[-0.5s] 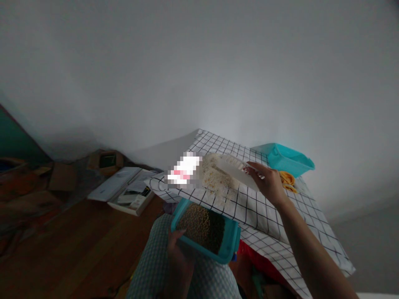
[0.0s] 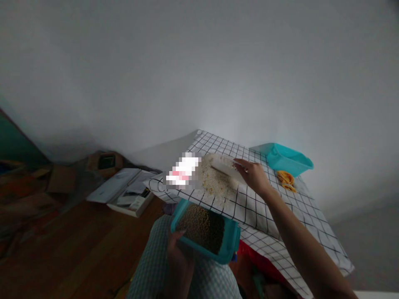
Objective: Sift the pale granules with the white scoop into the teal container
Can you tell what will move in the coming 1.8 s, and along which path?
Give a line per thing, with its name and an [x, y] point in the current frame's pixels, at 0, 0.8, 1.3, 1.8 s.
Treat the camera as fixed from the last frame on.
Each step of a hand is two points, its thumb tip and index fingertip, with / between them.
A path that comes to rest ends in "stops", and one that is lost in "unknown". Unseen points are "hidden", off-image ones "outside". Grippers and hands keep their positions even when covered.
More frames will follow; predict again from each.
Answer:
right hand: [238, 165]/[232, 161] [234, 161]/[227, 159] [234, 164]/[227, 162] [233, 171]/[224, 170]

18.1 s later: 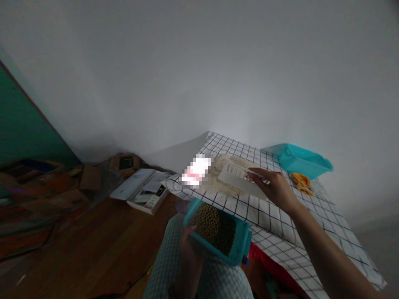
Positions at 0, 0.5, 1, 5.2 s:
white slotted plastic scoop: [242, 179] [240, 178] [243, 188] [249, 175]
pile of pale granules: [227, 175] [227, 175] [228, 174] [234, 171]
right hand: [251, 174]/[244, 172] [251, 174]/[244, 172] [256, 184]/[248, 182] [264, 185]/[256, 178]

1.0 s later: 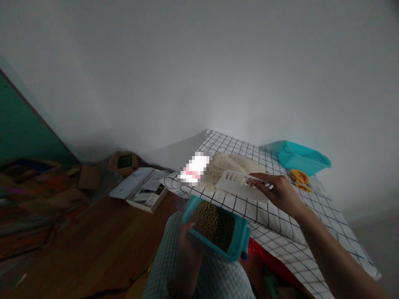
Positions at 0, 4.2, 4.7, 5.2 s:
white slotted plastic scoop: [242, 185] [248, 173] [237, 184] [241, 166]
pile of pale granules: [227, 171] [233, 168] [235, 170] [228, 170]
right hand: [254, 181]/[246, 179] [262, 182]/[255, 175] [251, 197]/[239, 188] [253, 165]/[248, 161]

